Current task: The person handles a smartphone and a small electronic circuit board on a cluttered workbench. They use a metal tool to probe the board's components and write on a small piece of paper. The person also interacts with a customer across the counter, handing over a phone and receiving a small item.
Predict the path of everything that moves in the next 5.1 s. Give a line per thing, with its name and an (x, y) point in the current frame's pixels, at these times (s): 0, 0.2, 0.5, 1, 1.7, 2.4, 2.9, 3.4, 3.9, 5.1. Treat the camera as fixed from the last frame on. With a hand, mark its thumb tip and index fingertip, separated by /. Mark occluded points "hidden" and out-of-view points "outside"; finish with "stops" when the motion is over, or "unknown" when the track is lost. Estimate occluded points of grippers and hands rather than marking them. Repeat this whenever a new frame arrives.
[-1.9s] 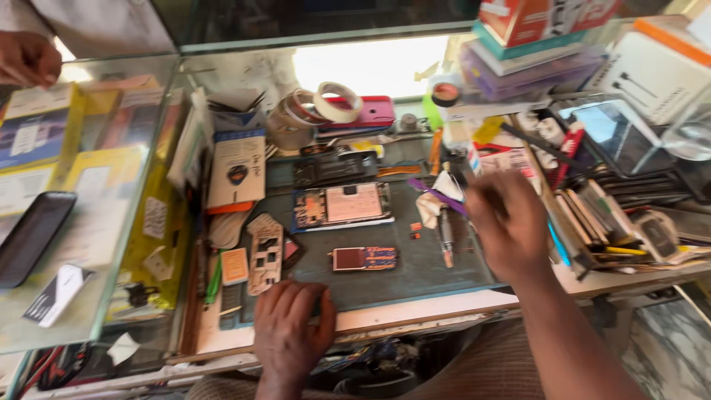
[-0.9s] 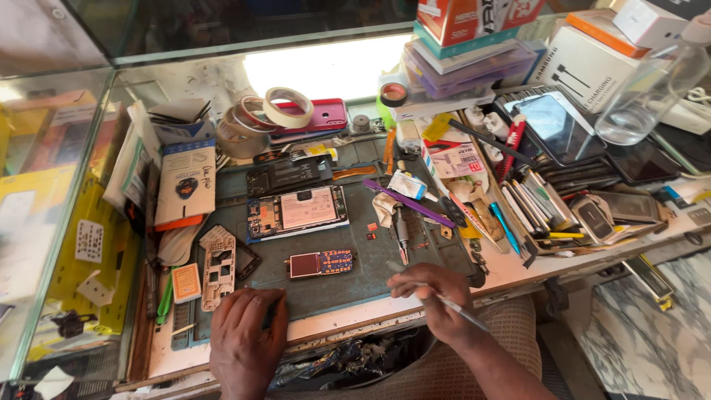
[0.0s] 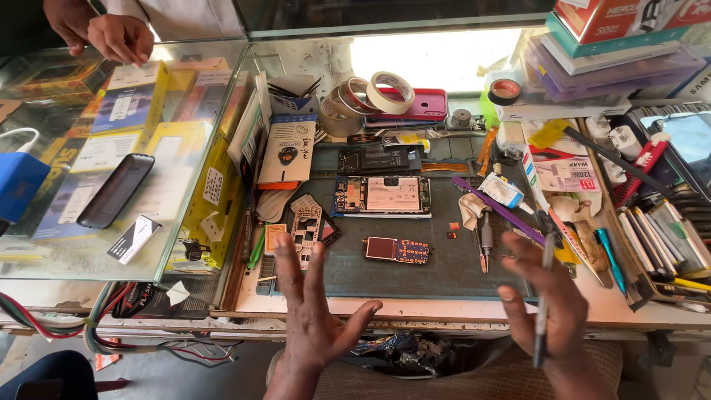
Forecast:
clear pen with dark grip: (544, 300) (528, 293) (507, 284) (623, 287) (545, 292) (484, 296) (484, 298) (612, 311) (517, 324) (495, 323)
blue Vivo smartphone: hidden hidden hidden hidden hidden (171, 142) (171, 142) (171, 142) (171, 142) (278, 139)
left hand: (378, 302)/(316, 246) (368, 290)/(329, 243) (363, 287)/(339, 244) (368, 292)/(333, 234) (363, 283)/(342, 242) (240, 359)/(255, 374) (311, 348)/(302, 346) (293, 325)/(289, 346) (297, 280)/(296, 275) (299, 163)/(301, 151)
right hand: (500, 280)/(510, 258) (493, 271)/(495, 260) (474, 266)/(476, 256) (576, 249)/(571, 199) outside (454, 278)/(451, 264) (452, 284)/(450, 268) (556, 270)/(558, 259) (485, 297)/(479, 289) (459, 302)/(456, 291)

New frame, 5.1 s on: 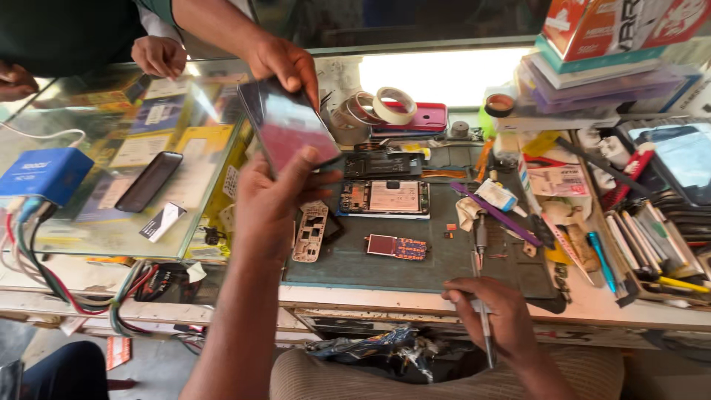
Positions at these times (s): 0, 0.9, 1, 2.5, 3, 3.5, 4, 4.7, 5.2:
clear pen with dark grip: (483, 314) (476, 314) (473, 311) (489, 296) (492, 302) (514, 330) (534, 332) (528, 331) (520, 329)
blue Vivo smartphone: (289, 124) (99, 60) (110, 62) (402, 263) (435, 288) (460, 305) (468, 290) (424, 294) (421, 291)
left hand: (307, 152)/(310, 145) (17, 91)/(39, 75) (23, 98)/(30, 78) (387, 281)/(397, 260) (432, 299)/(436, 280) (463, 332)/(456, 296) (486, 334)/(455, 277) (389, 279)/(462, 272) (389, 284)/(451, 270)
right hand: (450, 294)/(448, 284) (446, 296)/(444, 283) (445, 294)/(443, 282) (449, 283)/(445, 249) (460, 292)/(458, 248) (492, 320)/(464, 265) (505, 296)/(478, 263) (497, 306)/(480, 286) (489, 306)/(477, 293)

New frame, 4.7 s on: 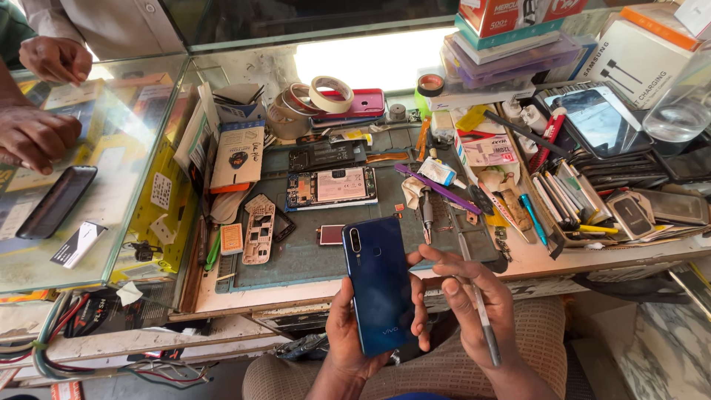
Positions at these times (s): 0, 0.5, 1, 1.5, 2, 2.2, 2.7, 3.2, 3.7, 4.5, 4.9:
clear pen with dark grip: (480, 302) (473, 302) (444, 307) (470, 249) (597, 139) (601, 135) (608, 135) (610, 139) (615, 146) (430, 284) (429, 285)
blue Vivo smartphone: (379, 284) (375, 281) (376, 242) (430, 196) (595, 104) (585, 102) (587, 105) (582, 110) stops
left hand: (344, 275)/(415, 256) (343, 280)/(404, 256) (367, 251)/(377, 238) (404, 265)/(392, 217) (330, 253)/(329, 242) (333, 255)/(333, 243) (341, 258)/(342, 250) (342, 264)/(344, 256) (346, 267)/(343, 260) (327, 276)/(318, 277) (346, 341)/(341, 345)
right hand: (450, 284)/(432, 267) (443, 285)/(431, 275) (400, 319)/(398, 275) (441, 248)/(451, 202) (584, 138)/(604, 115) (572, 137)/(591, 115) (571, 129)/(591, 105) (607, 133)/(609, 127) (593, 128)/(595, 131) (405, 275)/(413, 271) (404, 275)/(414, 272)

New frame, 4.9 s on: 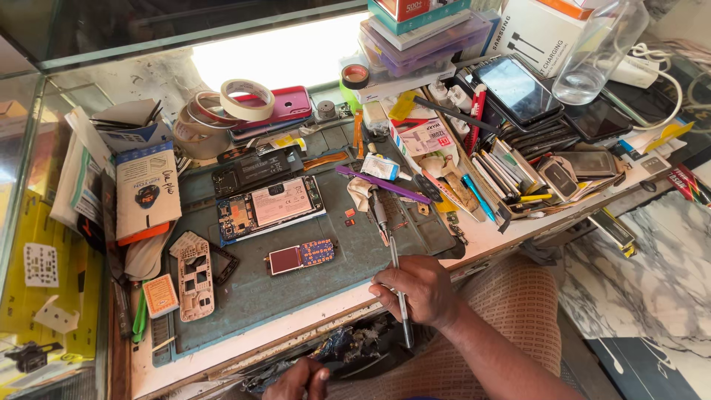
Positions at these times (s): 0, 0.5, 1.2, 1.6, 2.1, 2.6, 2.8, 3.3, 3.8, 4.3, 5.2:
clear pen with dark grip: (400, 291) (402, 291) (399, 287) (398, 279) (410, 263) (405, 269) (407, 271) (400, 275) (302, 329) (299, 316) (320, 297)
left hand: (324, 365)/(320, 370) (313, 373)/(318, 362) (351, 336)/(322, 356) (347, 335)/(341, 360) (222, 397)/(225, 388) outside outside outside outside outside outside
right hand: (372, 288)/(382, 282) (375, 285)/(380, 282) (369, 285)/(378, 278) (370, 275)/(378, 272) (384, 267)/(391, 263) (379, 271)/(385, 265) (376, 271)/(384, 267) (368, 275)/(377, 272) (262, 347)/(264, 339) (264, 333)/(264, 325) (289, 313)/(293, 306)

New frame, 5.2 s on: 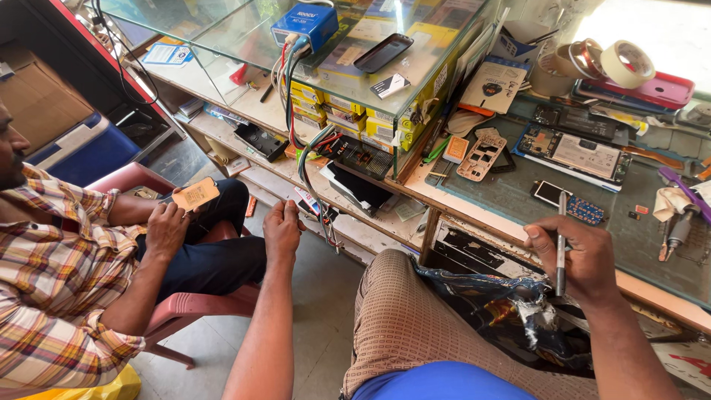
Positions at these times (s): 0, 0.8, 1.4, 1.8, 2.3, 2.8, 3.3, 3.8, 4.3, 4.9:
clear pen with dark grip: (561, 242) (564, 237) (567, 228) (587, 241) (572, 259) outside outside outside outside outside
left hand: (291, 200)/(298, 213) (289, 181)/(289, 185) (286, 176)/(293, 192) (304, 173)/(304, 172) (379, 180)/(380, 187) (373, 219)/(376, 230) (355, 234)/(359, 249) (355, 234)/(358, 251) (362, 235)/(362, 250) (442, 284)/(445, 282)
right hand: (529, 230)/(530, 231) (532, 223)/(534, 225) (536, 217)/(540, 221) (559, 229)/(562, 232) (537, 244)/(540, 236) outside outside outside outside outside

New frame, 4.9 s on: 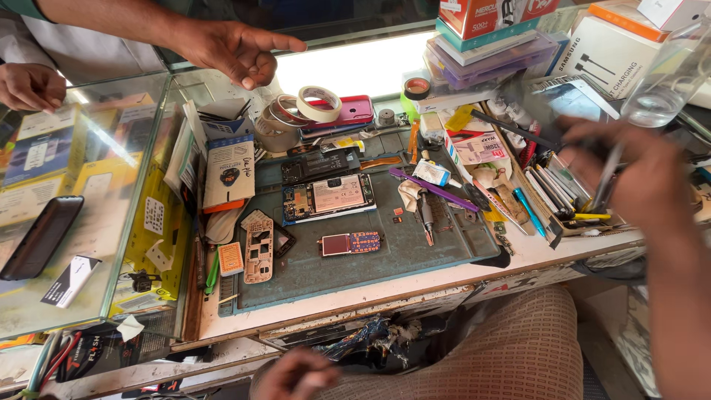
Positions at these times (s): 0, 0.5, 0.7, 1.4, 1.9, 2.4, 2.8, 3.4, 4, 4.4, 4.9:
clear pen with dark grip: (607, 178) (550, 215) (584, 132) (606, 122) (518, 300) (448, 330) (451, 336) (445, 339) (448, 335) (456, 331) (457, 326)
blue Vivo smartphone: (561, 124) (397, 314) (413, 328) (413, 326) (412, 320) (397, 342) (386, 349) (383, 347) (381, 342) (394, 333) (394, 326)
black smartphone with glossy screen: (580, 101) (580, 101) (578, 109) (588, 90) (452, 253) (409, 319) (400, 323) (402, 322) (405, 315) (417, 307) (420, 301)
left hand: (319, 374)/(322, 365) (395, 299)/(405, 281) (417, 314)/(423, 295) (424, 313)/(429, 296) (426, 332)/(425, 290) (422, 325)/(414, 282) (415, 361)/(410, 293) (410, 361)/(401, 301) (411, 351)/(400, 309) (418, 357)/(406, 293) (418, 332)/(398, 287)
right hand: (565, 158)/(572, 138) (542, 225)/(521, 168) (555, 136)/(577, 111) (585, 117)/(604, 102) (474, 303)/(479, 274) (421, 371)/(418, 313) (421, 376)/(414, 318) (415, 386)/(408, 321) (418, 379)/(411, 315) (425, 366)/(419, 312) (424, 366)/(420, 306)

